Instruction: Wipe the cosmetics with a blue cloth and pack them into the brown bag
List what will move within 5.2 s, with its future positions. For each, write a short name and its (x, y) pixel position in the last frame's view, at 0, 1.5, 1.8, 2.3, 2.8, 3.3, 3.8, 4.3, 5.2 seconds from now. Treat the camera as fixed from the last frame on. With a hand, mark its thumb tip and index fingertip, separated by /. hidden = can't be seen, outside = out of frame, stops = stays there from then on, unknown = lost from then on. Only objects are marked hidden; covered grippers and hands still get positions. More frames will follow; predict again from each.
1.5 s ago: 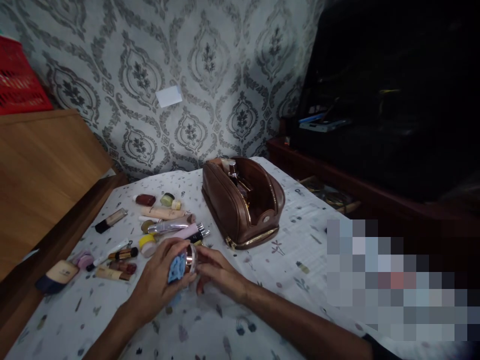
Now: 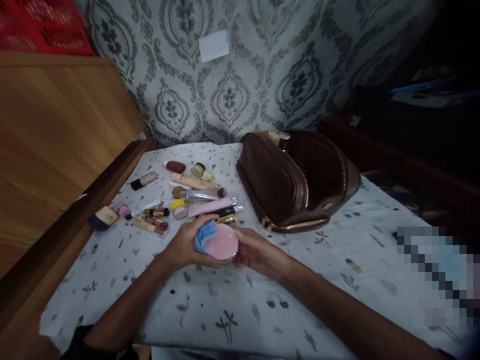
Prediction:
blue cloth: (204, 236) (205, 237) (206, 241) (201, 234) (212, 235) (233, 245) (215, 245) (214, 246) (205, 240)
round jar with pink lid: (221, 243) (226, 235) (227, 240) (226, 234) (227, 235) (237, 221) (229, 238) (226, 243) (226, 229)
left hand: (222, 269)/(218, 218) (220, 247)/(214, 216) (224, 253)/(215, 219) (220, 242)/(216, 215) (225, 251)/(226, 218) (228, 252)/(242, 243) (235, 258)/(218, 215) (234, 263)/(222, 221) (225, 250)/(218, 210)
right hand: (232, 235)/(219, 237) (235, 251)/(224, 223) (234, 248)/(221, 233) (231, 238)/(225, 225) (227, 244)/(221, 226) (244, 217)/(233, 219) (235, 224)/(220, 226) (230, 242)/(220, 228) (240, 219)/(232, 222)

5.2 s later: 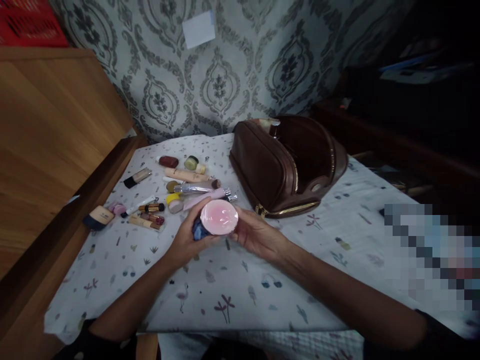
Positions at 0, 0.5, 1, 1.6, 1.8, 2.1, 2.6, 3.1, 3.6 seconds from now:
blue cloth: (199, 230) (205, 231) (203, 229) (204, 232) (204, 235) (201, 236) (202, 241) (196, 236) (210, 227)
round jar with pink lid: (219, 218) (223, 226) (220, 225) (219, 228) (219, 229) (217, 228) (218, 231) (214, 227) (230, 233)
left hand: (219, 238)/(211, 200) (225, 245)/(219, 204) (222, 249)/(215, 211) (225, 253)/(216, 206) (225, 252)/(217, 207) (223, 248)/(216, 205) (221, 249)/(212, 206) (211, 239)/(211, 209) (223, 239)/(216, 198)
right hand: (233, 207)/(226, 211) (232, 212)/(218, 216) (223, 234)/(218, 214) (224, 224)/(215, 216) (225, 219)/(215, 220) (226, 217)/(211, 220) (231, 228)/(219, 219) (223, 240)/(219, 214) (234, 266)/(222, 209)

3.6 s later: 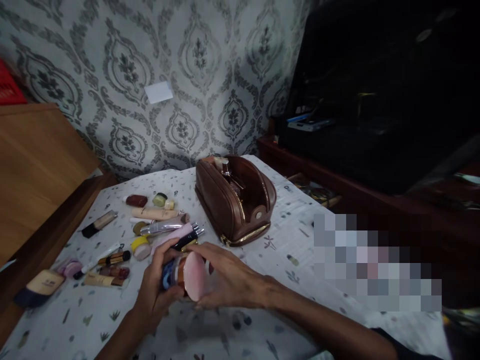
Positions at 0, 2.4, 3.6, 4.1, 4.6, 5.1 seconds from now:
blue cloth: (168, 275) hidden hidden (229, 246) (214, 285) (176, 265)
round jar with pink lid: (191, 276) hidden (247, 215) stops
left hand: (179, 287)/(177, 239) (231, 240)/(269, 228) (234, 249)/(250, 239) (237, 253)/(246, 241) (216, 290)/(216, 283) (177, 251)/(180, 247)
right hand: (197, 314)/(183, 249) (245, 224)/(245, 220) (282, 226)/(277, 233) (283, 230)/(265, 232) (230, 260)/(225, 269) (206, 245)/(191, 225)

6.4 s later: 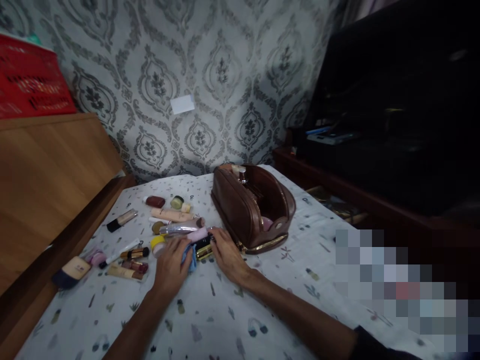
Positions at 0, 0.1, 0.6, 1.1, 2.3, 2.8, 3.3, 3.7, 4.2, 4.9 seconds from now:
blue cloth: (190, 259) (188, 259) (188, 256) (186, 255) hidden (173, 271) (173, 271) (174, 270) (187, 284) (197, 272)
pink tube with silver cap: (196, 236) (197, 235) (196, 235) (198, 244) (190, 250) (196, 243) (194, 243) (194, 245) (208, 239) (205, 249)
left hand: (190, 248)/(192, 242) (189, 247)/(192, 242) (188, 247)/(191, 244) (187, 248)/(185, 232) unknown
right hand: (212, 240)/(205, 231) (210, 239)/(203, 229) (211, 237)/(204, 222) (199, 248)/(198, 234) (197, 266)/(199, 238) (206, 243)/(210, 227) (204, 246)/(209, 228) (206, 241)/(210, 239) (206, 245)/(203, 240) (205, 242)/(201, 249)

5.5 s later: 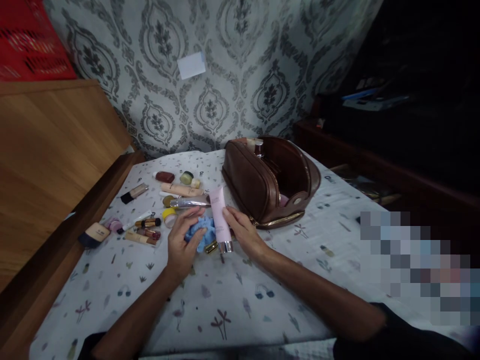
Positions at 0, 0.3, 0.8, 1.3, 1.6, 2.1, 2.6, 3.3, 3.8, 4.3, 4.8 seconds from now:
blue cloth: (201, 233) (213, 240) (191, 225) (224, 247) (205, 232) (208, 235) (190, 218) (215, 240) (199, 227) (189, 225) (206, 231)
pink tube with silver cap: (221, 217) (222, 221) (214, 236) (218, 222) (213, 229) (209, 222) (208, 228) (210, 219) (205, 221) (203, 222) (196, 218)
left hand: (205, 228)/(205, 222) (221, 249)/(230, 242) (197, 221)/(195, 216) (226, 254)/(233, 246) (212, 237)/(217, 229) (211, 235)/(215, 227) (195, 221)/(198, 213) (215, 245)/(227, 230) (200, 228)/(207, 218) (190, 220)/(197, 211) (207, 236)/(216, 223)
right hand: (222, 209)/(216, 218) (225, 210)/(221, 223) (211, 222)/(206, 228) (221, 213)/(213, 213) (215, 220)/(207, 214) (215, 221)/(209, 219) (212, 224)/(206, 217) (220, 214)/(207, 219) (211, 232)/(208, 210) (206, 247)/(202, 215) (210, 236)/(203, 214)

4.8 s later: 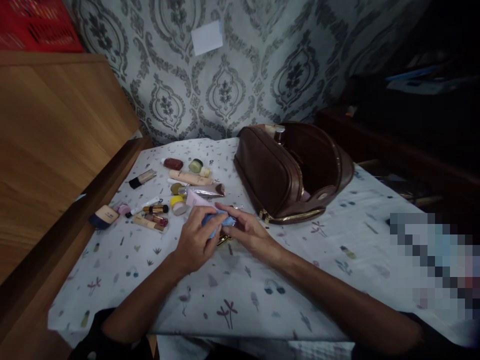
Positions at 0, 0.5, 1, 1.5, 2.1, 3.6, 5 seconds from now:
blue cloth: (217, 222) (210, 222) (209, 223) (200, 234) (189, 222) (251, 216) (256, 244)
pink tube with silver cap: (206, 207) (220, 220) (219, 222) (209, 222) (212, 223) (359, 127) (318, 161)
left hand: (218, 226)/(228, 215) (211, 217)/(218, 209) (224, 230)/(223, 209) (201, 215)/(201, 206) (195, 205)/(191, 204) (265, 198)/(260, 190) (267, 231)/(268, 235)
right hand: (221, 227)/(214, 203) (217, 229)/(220, 211) (219, 233)/(226, 194) (212, 242)/(209, 226) (215, 237)/(214, 230) (402, 103)/(381, 125) (326, 144)/(317, 142)

